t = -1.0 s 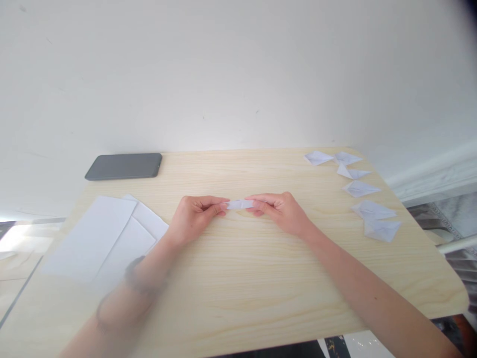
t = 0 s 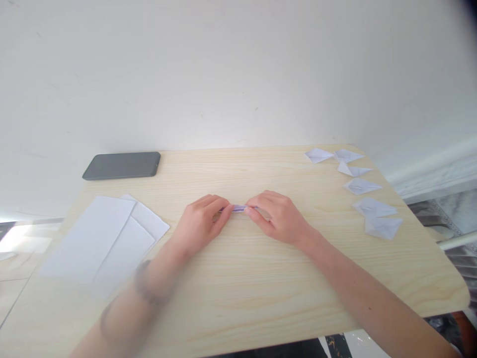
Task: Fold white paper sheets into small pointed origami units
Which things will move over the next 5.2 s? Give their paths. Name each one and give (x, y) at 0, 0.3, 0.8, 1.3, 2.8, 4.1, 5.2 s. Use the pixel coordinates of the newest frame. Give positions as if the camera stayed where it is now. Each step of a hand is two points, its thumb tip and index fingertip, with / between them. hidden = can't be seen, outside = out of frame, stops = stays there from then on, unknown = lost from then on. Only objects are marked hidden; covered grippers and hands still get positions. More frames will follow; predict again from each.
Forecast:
left hand: (231, 210)/(233, 213) (235, 216)/(236, 215) (238, 218)/(241, 213) (239, 218)/(243, 209) (227, 210)/(229, 212) (237, 218)/(237, 212) (227, 208)/(227, 205)
right hand: (250, 213)/(249, 212) (251, 210)/(248, 209) (251, 215)/(246, 213) (250, 217)/(245, 212) (252, 213)/(251, 208) (247, 217)/(240, 209) (262, 203)/(256, 197)

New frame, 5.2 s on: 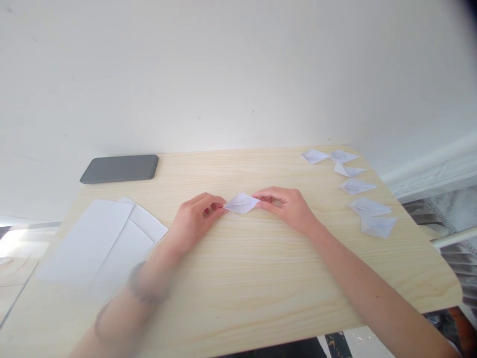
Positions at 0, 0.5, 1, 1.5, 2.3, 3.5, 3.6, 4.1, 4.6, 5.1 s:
white folded paper origami unit: (241, 204) (241, 204) (250, 196) (315, 175) (323, 174) stops
white paper sheet: (87, 241) (87, 241) (87, 241) (87, 241) (87, 241) (100, 241) (104, 239) (106, 245) (109, 255) (214, 229)
left hand: (225, 210)/(225, 206) (226, 209)/(227, 207) (231, 209)/(235, 203) (234, 214)/(237, 198) (193, 232)/(196, 211) (108, 268)/(113, 263) (101, 267)/(106, 263) (78, 265)/(88, 278) (16, 264)/(45, 270) (192, 199)/(192, 201)
right hand: (259, 204)/(254, 198) (258, 201)/(256, 200) (267, 190)/(263, 192) (337, 169)/(333, 173) (250, 209)/(245, 205) (242, 211)/(236, 201) (242, 211)/(236, 201) (242, 212)/(236, 201) (242, 212)/(236, 201) (243, 215)/(236, 190)

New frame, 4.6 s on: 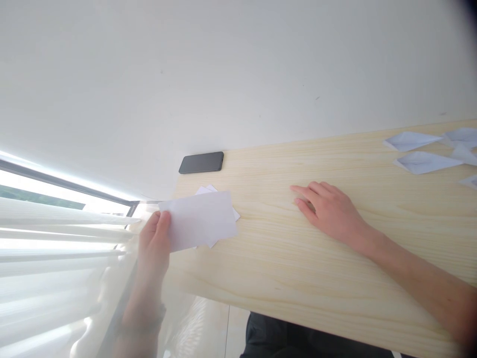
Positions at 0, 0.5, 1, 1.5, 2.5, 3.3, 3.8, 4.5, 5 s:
white paper sheet: (199, 220) (274, 212) (307, 193) (305, 193) (298, 192) (300, 197) (304, 199) (300, 201) (299, 201)
left hand: (166, 212)/(174, 220) (257, 183)/(254, 186) (291, 182)/(288, 175) (295, 189)/(292, 183) (286, 182)/(287, 178) (272, 175)/(287, 180) (292, 188)/(286, 180) (295, 190)/(291, 190) (294, 189)/(290, 188)
right hand: (300, 201)/(293, 190) (303, 202)/(296, 179) (317, 188)/(316, 184) (318, 191)/(307, 184) (320, 186)/(313, 193) (327, 187)/(308, 185) (320, 184)/(306, 182) (313, 186)/(305, 189) (313, 189)/(305, 188)

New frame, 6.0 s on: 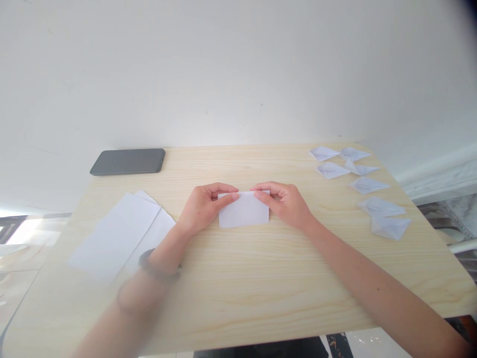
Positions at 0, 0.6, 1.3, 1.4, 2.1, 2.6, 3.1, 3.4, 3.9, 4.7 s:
white paper sheet: (244, 209) (244, 210) (249, 219) (247, 222) (243, 219) (246, 227) (243, 215) (243, 215) (247, 221) (252, 219)
left hand: (239, 195)/(237, 194) (240, 195)/(237, 195) (245, 201)/(244, 207) (246, 203)/(245, 209) (240, 199)/(238, 206) (245, 205)/(243, 211) (236, 197)/(235, 202) (238, 198)/(236, 203) (242, 204)/(242, 209) (242, 202)/(242, 208)
right hand: (258, 195)/(252, 195) (258, 196)/(251, 197) (250, 204)/(249, 206) (251, 205)/(249, 208) (271, 203)/(272, 207) (255, 209)/(255, 212) (277, 205)/(281, 210) (265, 203)/(265, 203) (258, 206)/(259, 210) (261, 203)/(262, 208)

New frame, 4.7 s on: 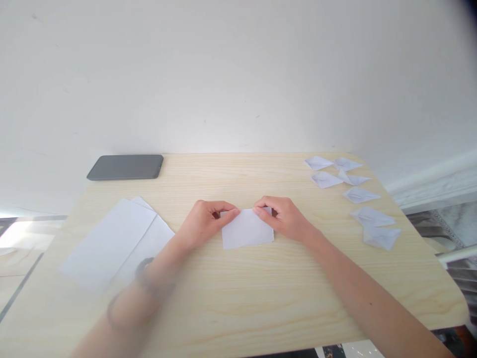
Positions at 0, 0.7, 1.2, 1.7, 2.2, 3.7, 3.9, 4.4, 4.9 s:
white paper sheet: (247, 228) (245, 230) (242, 220) (240, 220) (240, 218) (246, 218) (246, 218) (247, 217) (239, 225)
left hand: (238, 211)/(239, 216) (239, 212)/(240, 215) (234, 210)/(235, 208) (234, 212)/(239, 204) (232, 210)/(237, 197) (242, 209)/(241, 202) (241, 210)/(242, 202) (240, 209)/(240, 200) (239, 209)/(236, 209)
right hand: (257, 211)/(258, 217) (257, 214)/(255, 217) (260, 201)/(257, 204) (256, 209)/(244, 204) (258, 215)/(244, 210) (265, 215)/(252, 215) (261, 214)/(247, 209) (269, 216)/(263, 221) (251, 209)/(248, 213)

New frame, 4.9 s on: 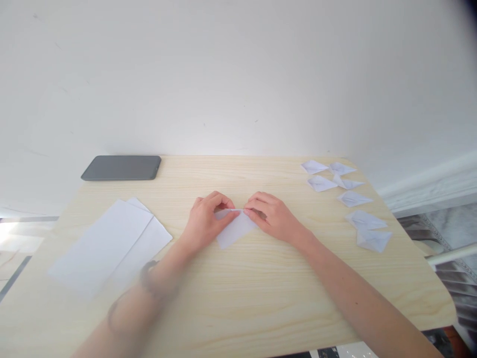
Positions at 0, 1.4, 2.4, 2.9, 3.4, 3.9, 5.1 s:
white paper sheet: (236, 228) (237, 236) (250, 222) (243, 196) stops
left hand: (236, 212)/(233, 211) (235, 215)/(227, 233) (233, 222)/(242, 220) (234, 216)/(239, 209) (237, 222)/(243, 207) (239, 224)/(247, 212) (237, 223)/(248, 213)
right hand: (249, 212)/(245, 215) (251, 219)/(259, 226) (257, 209)/(254, 208) (255, 211)/(248, 213) (256, 200)/(258, 206) (254, 200)/(258, 201) (258, 200)/(255, 199)

